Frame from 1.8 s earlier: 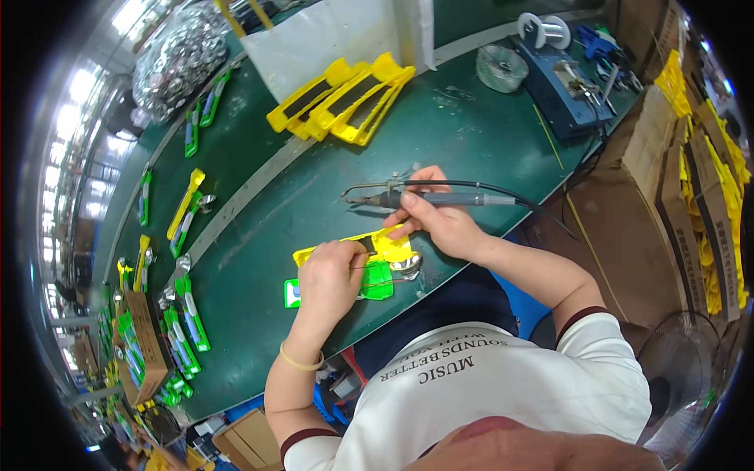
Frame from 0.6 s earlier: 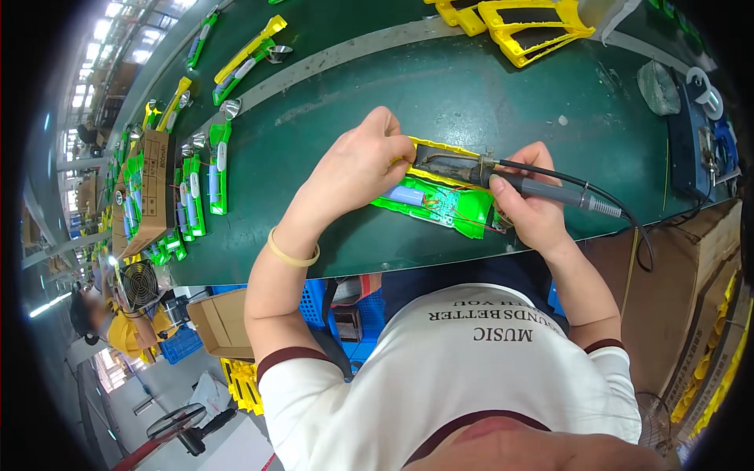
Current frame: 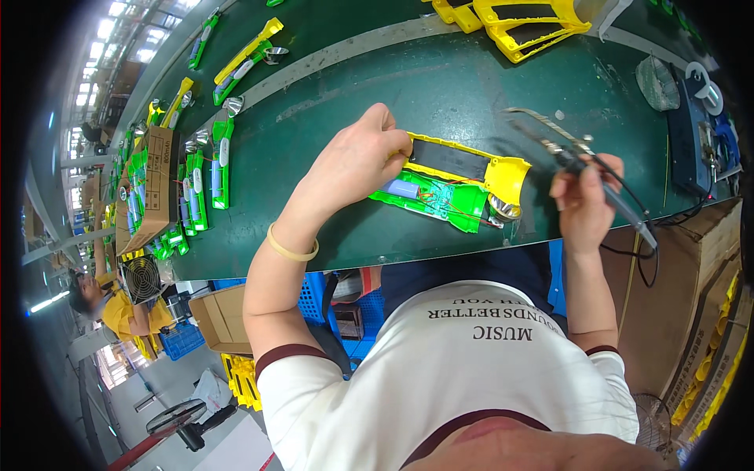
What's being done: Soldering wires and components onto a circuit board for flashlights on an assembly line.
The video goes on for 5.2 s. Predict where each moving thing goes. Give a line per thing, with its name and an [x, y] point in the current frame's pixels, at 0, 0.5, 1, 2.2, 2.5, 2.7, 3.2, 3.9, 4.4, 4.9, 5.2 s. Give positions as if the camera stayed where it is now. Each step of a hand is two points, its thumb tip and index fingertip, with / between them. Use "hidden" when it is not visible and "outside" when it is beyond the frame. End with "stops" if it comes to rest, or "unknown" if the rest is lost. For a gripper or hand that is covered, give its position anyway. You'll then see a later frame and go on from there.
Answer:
soldering iron: [583, 172] [611, 179] [614, 182] [620, 181] [658, 197] [651, 192] [652, 172] [630, 129] [635, 129] [639, 148] [640, 145]
yellow flashlight shell: [459, 164] [458, 162] [399, 102] [302, 3] stops
green flashlight body with battery: [426, 197] [426, 197] [396, 125] [293, 26] stops
green flashlight body with battery: hidden hidden hidden [373, 35] [541, 119] [527, 51] [486, 167] [463, 134] [461, 123] [440, 134] [420, 147]
yellow flashlight shell: [525, 12] [525, 12] [525, 12] [525, 12] [525, 12] [518, 9] [502, 128] [458, 100] [460, 87] [439, 95] [434, 98]
left hand: [398, 159]/[401, 152] [412, 136]/[418, 120] [365, 136]/[348, 105] [332, 74]/[320, 63] [497, 129]/[514, 84] [500, 68]/[507, 34] [455, 182]/[472, 143] [448, 155]/[436, 108] [452, 145]/[437, 109] [427, 161]/[408, 113] unknown
right hand: [588, 169]/[587, 161] [621, 178]/[615, 172] [627, 182]/[618, 173] [636, 188]/[626, 177] [666, 211]/[653, 197] [662, 207]/[651, 197] [659, 184]/[645, 179] [645, 140]/[632, 142] [648, 133]/[632, 135] [646, 147]/[635, 147] [651, 152]/[639, 153]

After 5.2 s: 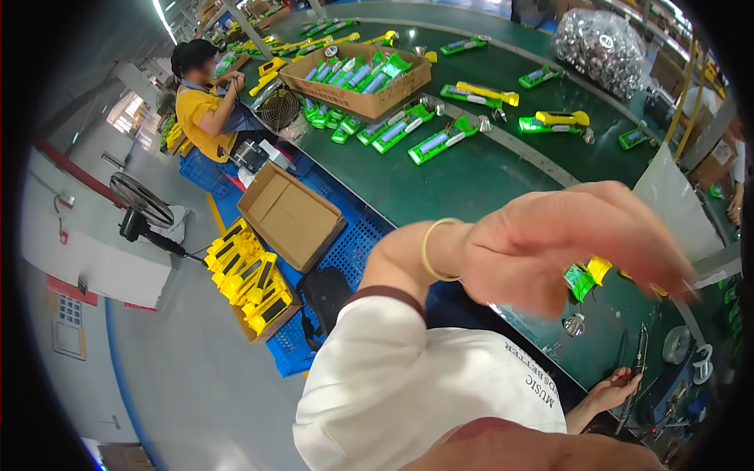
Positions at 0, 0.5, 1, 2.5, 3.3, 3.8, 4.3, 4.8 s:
soldering iron: [637, 371] [637, 352] [629, 378] [597, 336] [606, 333] [603, 335] stops
green flashlight body with battery: [576, 280] [576, 280] [576, 280] [581, 270] stops
left hand: [575, 277]/[646, 249] [686, 367]/[695, 392] [498, 265]/[499, 243] [555, 274]/[559, 269] [553, 263]/[562, 252] [547, 268]/[562, 269] [550, 271]/[563, 272] [555, 271]/[564, 268]
right hand: [640, 379]/[633, 375] [636, 388]/[630, 377] [631, 388]/[628, 379] [588, 321]/[595, 324] [607, 326]/[609, 327] [601, 326]/[606, 329] [589, 321]/[597, 324] [595, 320]/[598, 324]

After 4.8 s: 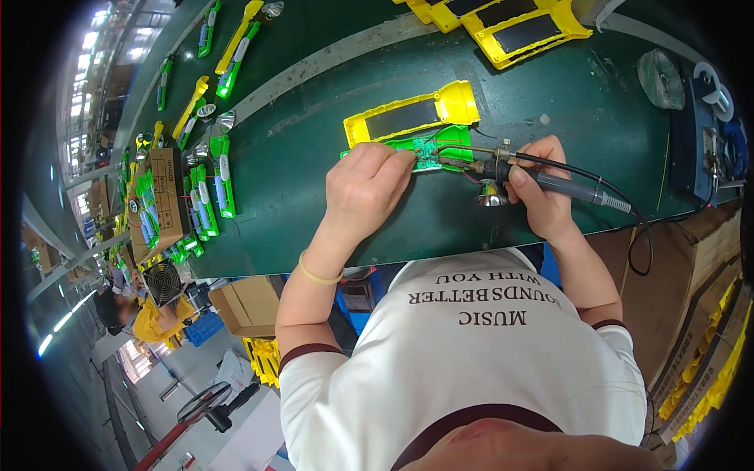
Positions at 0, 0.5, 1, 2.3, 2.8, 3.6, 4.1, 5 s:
soldering iron: [533, 179] [529, 177] [542, 176] [559, 150] [586, 131] [584, 117] [575, 115] hidden
green flashlight body with battery: [415, 152] [415, 151] [414, 152] [426, 154] [396, 149] [408, 140] [404, 148] [410, 142]
yellow flashlight shell: [409, 117] [409, 117] [409, 117] [409, 117] [398, 115] [410, 105] [417, 117] [428, 121]
left hand: [406, 166]/[408, 158] [407, 164]/[406, 159] [407, 172]/[413, 166] [420, 145]/[412, 141] [452, 130]/[443, 118] [458, 128]/[453, 119] [448, 129]/[441, 123] [461, 135]/[453, 128]
right hand: [511, 172]/[524, 165] [505, 170]/[519, 164] [538, 169]/[546, 161] [575, 143]/[577, 145] [604, 133]/[587, 127] [607, 122]/[584, 125] [599, 119]/[577, 123] unknown

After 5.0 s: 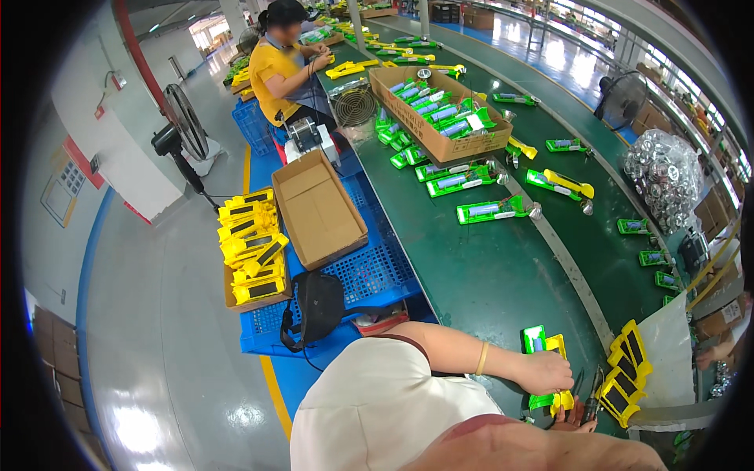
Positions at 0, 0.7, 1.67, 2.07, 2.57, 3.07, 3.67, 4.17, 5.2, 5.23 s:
soldering iron: hidden [589, 413] [589, 413] [588, 417] [589, 420] [582, 434] [561, 447] [557, 445] [576, 441] [576, 438]

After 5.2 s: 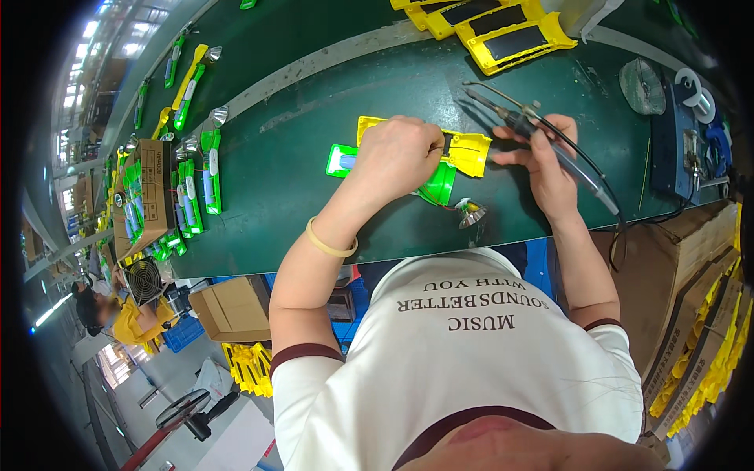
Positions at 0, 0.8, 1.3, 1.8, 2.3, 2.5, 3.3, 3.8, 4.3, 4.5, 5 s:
soldering iron: [540, 138] [527, 135] [529, 140] [483, 160] [473, 162] [492, 160] [625, 74] [610, 131] [563, 138] [537, 142] [538, 143]
green flashlight body with battery: [395, 174] [399, 181] [400, 182] [400, 182] [400, 182] [400, 182] [400, 182] [400, 182] [355, 144] [271, 40] [257, 35]
yellow flashlight shell: [426, 144] [429, 149] [426, 148] [414, 144] [419, 145] [424, 147] [426, 148] [423, 146] [357, 122] [267, 27] [261, 14]
yellow flashlight shell: [518, 44] [518, 44] [518, 44] [518, 44] [518, 44] [518, 44] [539, 78] [506, 107] [478, 110] [444, 116] [447, 118]
left hand: [433, 150]/[430, 146] [440, 159]/[435, 155] [396, 170]/[386, 157] [373, 152]/[376, 146] [377, 149]/[377, 145] [377, 147]/[377, 143] [374, 148]/[375, 145] [383, 128]/[384, 114] [330, 158]/[309, 135] [273, 62]/[250, 50] outside
right hand: [536, 133]/[538, 125] [522, 124]/[521, 120] [519, 131]/[522, 125] [461, 156]/[480, 151] [451, 161]/[471, 153] [476, 154]/[492, 148] [629, 72]/[622, 49] [623, 140]/[608, 111] [578, 147]/[562, 118] [556, 162]/[544, 125] [558, 169]/[548, 135]

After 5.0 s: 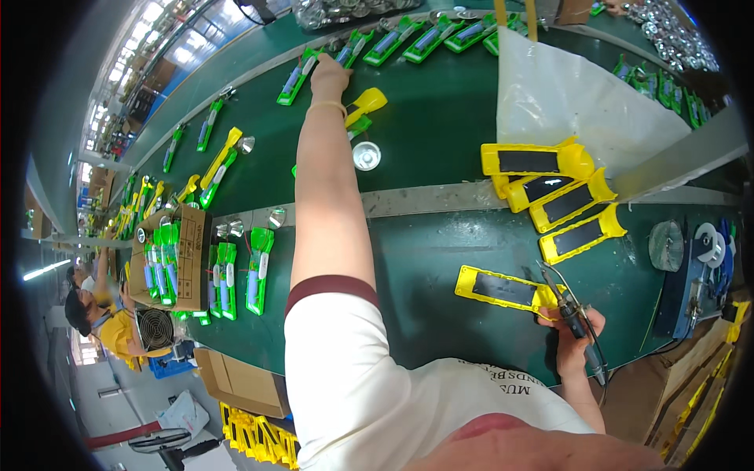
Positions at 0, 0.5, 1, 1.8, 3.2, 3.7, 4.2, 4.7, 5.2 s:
soldering iron: [574, 319] [558, 298] [573, 330] [531, 341] [541, 341] [544, 339] [535, 342] stops
yellow flashlight shell: [507, 290] [481, 289] [460, 286] stops
green flashlight body with battery: [351, 51] [475, 355] [468, 364] [464, 353] [468, 360] [465, 379] [465, 360] stops
left hand: [352, 69]/[322, 61] [423, 322]/[430, 291] [445, 329]/[446, 319] [442, 318]/[441, 314] [441, 315]/[440, 309] [424, 335]/[420, 324] [440, 320]/[441, 317] stops
right hand: [585, 347]/[582, 309] [575, 301]/[558, 276] [576, 330]/[576, 317] [512, 338]/[527, 332] [535, 336]/[542, 330] [538, 336]/[546, 329] [522, 339]/[534, 331] stops

